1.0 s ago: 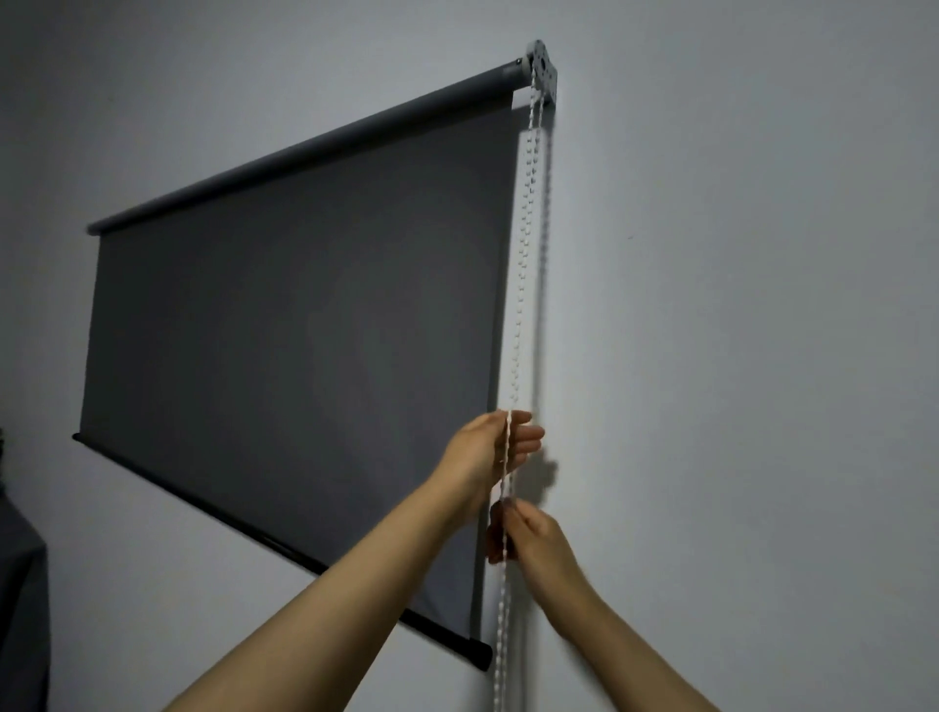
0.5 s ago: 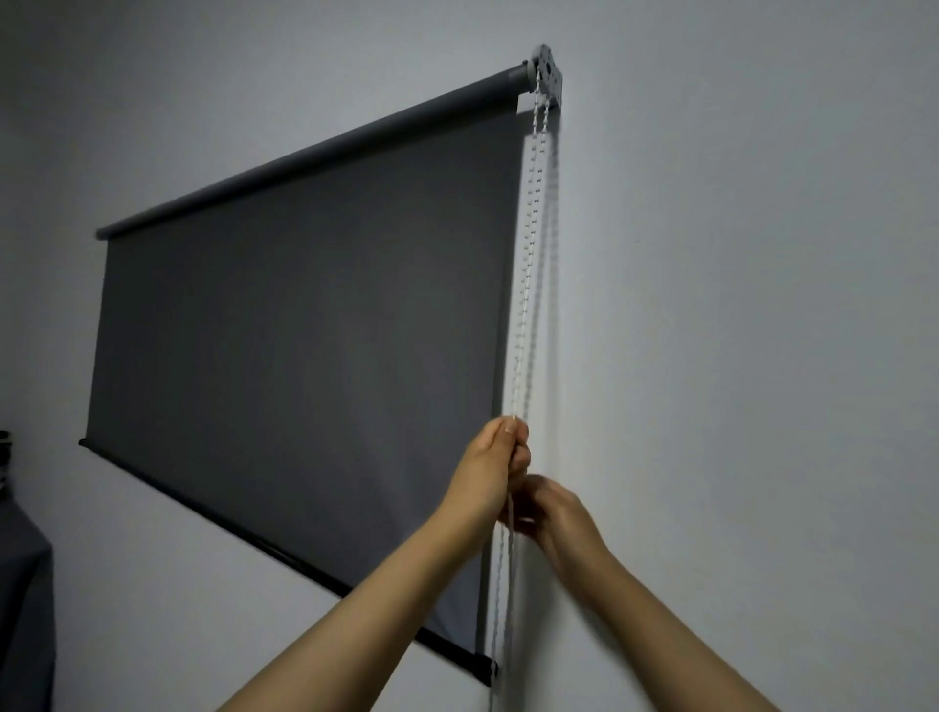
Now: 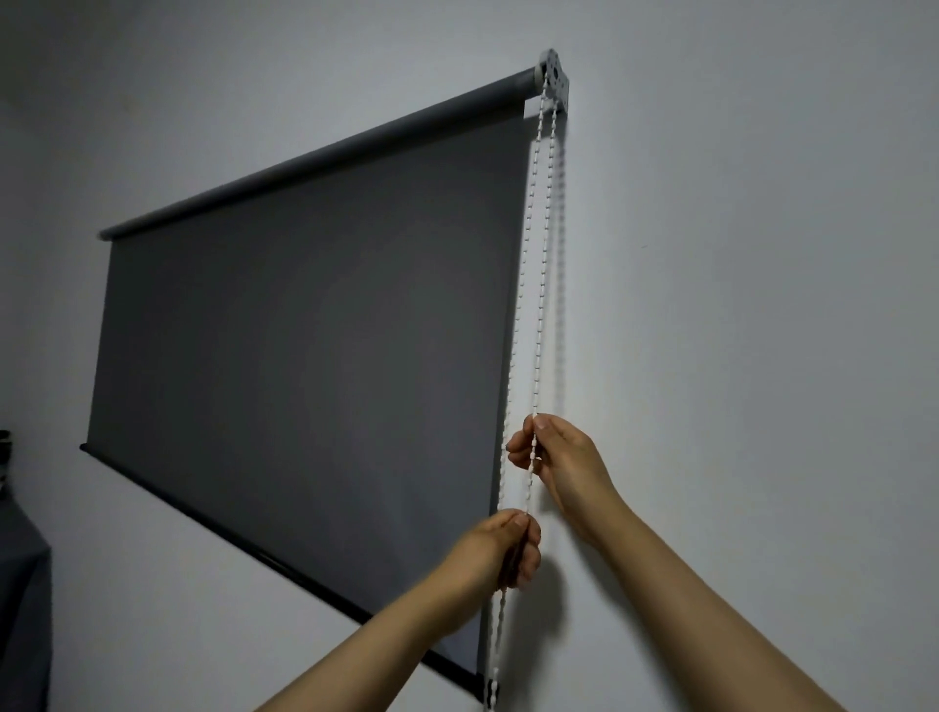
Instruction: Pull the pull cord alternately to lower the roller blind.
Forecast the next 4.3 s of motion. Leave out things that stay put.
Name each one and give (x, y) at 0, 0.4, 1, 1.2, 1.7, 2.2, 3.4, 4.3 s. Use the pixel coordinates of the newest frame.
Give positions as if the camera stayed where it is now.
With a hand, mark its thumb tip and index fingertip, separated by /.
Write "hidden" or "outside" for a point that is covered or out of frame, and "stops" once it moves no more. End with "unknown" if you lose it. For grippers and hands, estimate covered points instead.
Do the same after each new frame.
dark gray roller blind: (311, 367) (310, 371) (305, 374) (307, 377) (307, 380) (303, 386) (302, 394) (304, 394)
left hand: (520, 517)/(540, 544) (504, 453)/(534, 452) (509, 408)/(525, 430) (518, 445)/(528, 472) (518, 514)/(545, 530) (517, 403)/(545, 408) (490, 456)/(502, 457) (548, 479)/(549, 475)
right hand: (534, 419)/(516, 436) (531, 443)/(516, 472) (507, 521)/(488, 538) (531, 463)/(504, 465) (537, 422)/(521, 445) (510, 517)/(497, 541) (533, 474)/(518, 494) (531, 509)/(526, 505)

